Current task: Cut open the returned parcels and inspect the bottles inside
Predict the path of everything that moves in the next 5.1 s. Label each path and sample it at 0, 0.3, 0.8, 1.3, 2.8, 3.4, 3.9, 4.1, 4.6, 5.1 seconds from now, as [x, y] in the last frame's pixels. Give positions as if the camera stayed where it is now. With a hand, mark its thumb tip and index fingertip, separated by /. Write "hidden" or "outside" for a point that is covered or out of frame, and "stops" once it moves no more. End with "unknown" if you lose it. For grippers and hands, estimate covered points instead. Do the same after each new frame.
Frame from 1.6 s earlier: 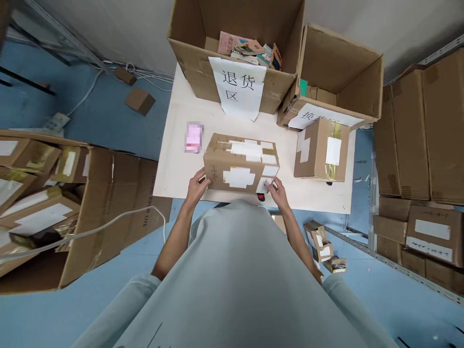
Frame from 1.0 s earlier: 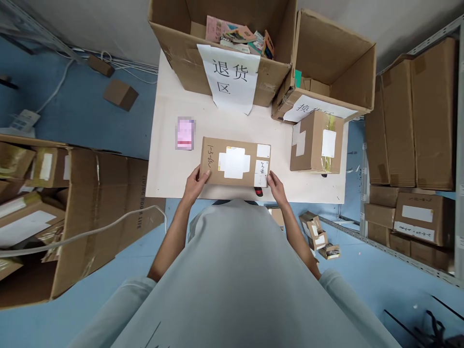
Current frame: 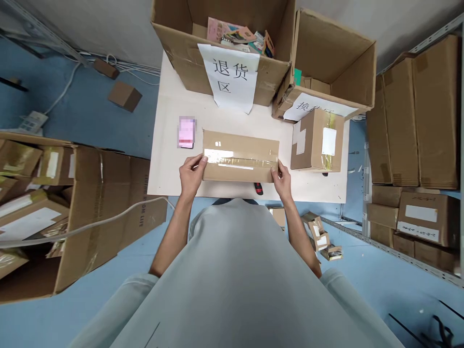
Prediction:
long taped cardboard parcel: [240, 158] [238, 160] [249, 157] [255, 158] [237, 173] [235, 151] [233, 147] stops
squarish cardboard parcel with yellow tape: [318, 140] [318, 140] [318, 140] [318, 140] [318, 140] [318, 140] [318, 140] [319, 142] [313, 142] [307, 138]
left hand: [207, 157]/[206, 155] [208, 161]/[205, 158] [235, 168]/[227, 154] [253, 174]/[249, 158] [208, 178]/[202, 177] [202, 150]/[200, 147] [229, 145]/[221, 132] [283, 157]/[284, 144] [305, 177]/[302, 162] [295, 168]/[291, 159]
right hand: [271, 167]/[274, 156] [269, 168]/[271, 161] [283, 168]/[281, 165] [290, 170]/[287, 169] [273, 177]/[273, 178] [272, 156]/[269, 155] [284, 155]/[283, 150] [319, 158]/[329, 156] [319, 164]/[328, 164] [305, 168]/[320, 170]

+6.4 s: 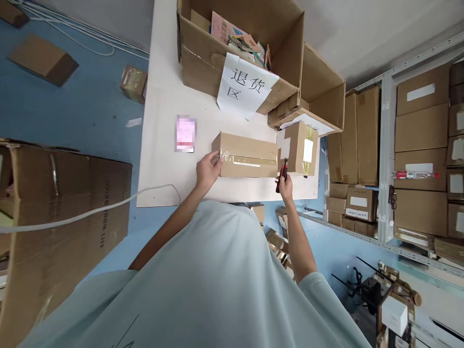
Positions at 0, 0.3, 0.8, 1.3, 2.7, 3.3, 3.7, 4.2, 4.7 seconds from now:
long taped cardboard parcel: [245, 157] [242, 160] [239, 162] [239, 162] [239, 162] [238, 163] [238, 163] [228, 164] [223, 162]
red and black utility knife: [282, 175] [277, 175] [243, 164] [228, 165] [258, 163] [283, 165] [280, 168] [275, 167] [267, 171]
left hand: [222, 159]/[221, 151] [220, 163]/[221, 155] [215, 167]/[218, 159] [215, 167]/[217, 157] [213, 165]/[212, 156] [219, 163]/[216, 154] [227, 164]/[223, 148] [210, 162]/[203, 145] [197, 159]/[190, 144]
right hand: [281, 175]/[279, 177] [277, 173]/[275, 175] [247, 167]/[244, 157] [233, 168]/[229, 160] [263, 165]/[255, 161] [283, 167]/[275, 164] [285, 173]/[272, 167] [274, 171]/[265, 166] [264, 173]/[259, 171]

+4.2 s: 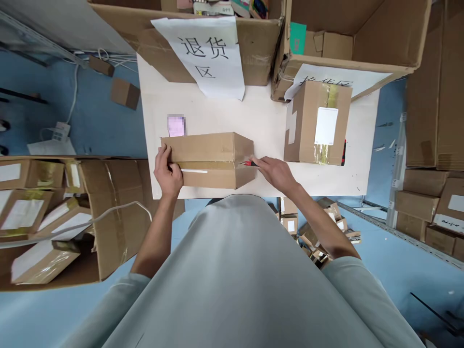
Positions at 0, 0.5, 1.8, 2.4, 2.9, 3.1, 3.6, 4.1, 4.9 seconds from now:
long taped cardboard parcel: [207, 160] [202, 159] [216, 165] [215, 167] [217, 169] [219, 170] [220, 168] [220, 163] [219, 162]
red and black utility knife: [251, 163] [252, 167] [196, 184] [194, 184] [195, 185] [199, 192] [212, 200] [270, 179] [260, 164]
left hand: [179, 162]/[171, 145] [166, 161]/[160, 146] [198, 154]/[201, 140] [198, 157]/[202, 142] [198, 160]/[203, 147] [199, 161]/[204, 146] [195, 156]/[199, 141] [245, 167]/[249, 157] [251, 164]/[252, 157]
right hand: [258, 167]/[250, 160] [250, 168]/[250, 165] [194, 193]/[199, 172] [190, 200]/[200, 173] [195, 208]/[201, 179] [199, 212]/[202, 184] [212, 215]/[219, 191] [267, 190]/[278, 169] [260, 180]/[264, 156]

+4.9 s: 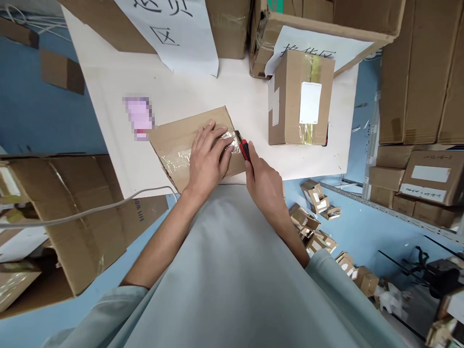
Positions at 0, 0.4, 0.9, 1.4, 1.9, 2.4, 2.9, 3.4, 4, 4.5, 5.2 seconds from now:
long taped cardboard parcel: [196, 148] [194, 148] [195, 152] [187, 155] [146, 172] [179, 160] [202, 160] [197, 160] [200, 160] [208, 157] [213, 157]
red and black utility knife: [244, 148] [240, 143] [245, 161] [259, 172] [236, 149] [247, 161] [244, 153] [186, 167] [186, 163] [251, 160] [268, 159]
left hand: [234, 148]/[234, 141] [233, 150]/[235, 141] [234, 150]/[237, 143] [220, 158]/[223, 147] [139, 181]/[136, 158] [124, 181]/[119, 159] [168, 168]/[172, 157] [170, 169]/[172, 156] [170, 168]/[172, 155] [171, 167]/[172, 155] [186, 156]/[180, 150]
right hand: [245, 165]/[247, 139] [234, 164]/[241, 134] [239, 176]/[244, 146] [259, 184]/[264, 162] [232, 143]/[236, 147] [242, 156]/[247, 160] [237, 162]/[244, 157] [186, 173]/[193, 163] [191, 168]/[195, 160] [260, 163]/[259, 156] [271, 161]/[265, 156]

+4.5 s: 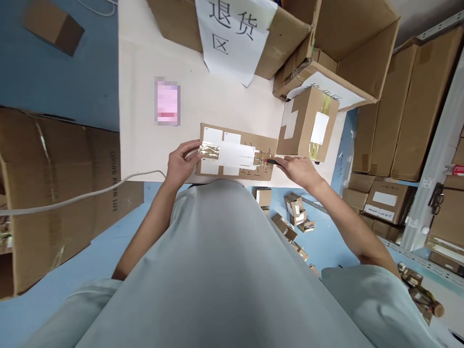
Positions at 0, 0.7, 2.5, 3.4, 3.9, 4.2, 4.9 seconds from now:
red and black utility knife: [271, 161] [279, 165] [254, 165] [217, 170] [215, 184] [223, 185] [217, 174]
left hand: [206, 153]/[202, 143] [219, 147]/[211, 140] [227, 136]/[230, 122] [224, 143]/[230, 129] [224, 143]/[227, 125] [225, 142]/[226, 126] [230, 145]/[223, 128]
right hand: [280, 165]/[277, 160] [282, 166]/[275, 162] [243, 176]/[250, 160] [219, 188]/[227, 166] [221, 211]/[220, 182] [224, 204]/[228, 180] [235, 195]/[220, 173]

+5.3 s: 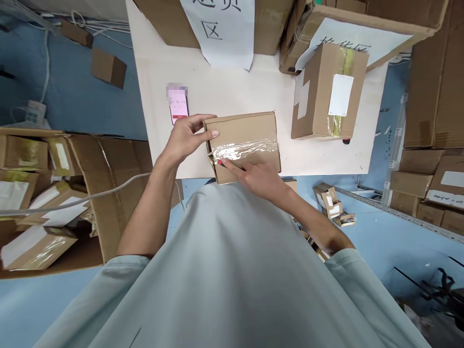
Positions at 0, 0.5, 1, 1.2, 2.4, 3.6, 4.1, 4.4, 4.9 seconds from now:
long taped cardboard parcel: [241, 146] [241, 151] [246, 149] [245, 148] [243, 138] [245, 145] [248, 145] [248, 138] [246, 134]
red and black utility knife: [220, 162] [199, 189] [292, 163] [289, 164] [283, 147] [286, 173] [288, 170] [286, 160] [285, 156]
left hand: [225, 131]/[219, 120] [224, 132]/[220, 120] [230, 125]/[225, 116] [230, 121]/[224, 114] [277, 149]/[282, 143] [278, 153]/[284, 150] [279, 153]/[283, 149] [281, 146]/[282, 141] [278, 144]/[279, 139]
right hand: [244, 175]/[223, 161] [207, 190]/[203, 184] [278, 172]/[299, 154] [276, 169]/[296, 154] [280, 172]/[282, 146] [285, 199]/[291, 172] [287, 192]/[295, 166] [286, 182]/[292, 158] [286, 183]/[289, 154]

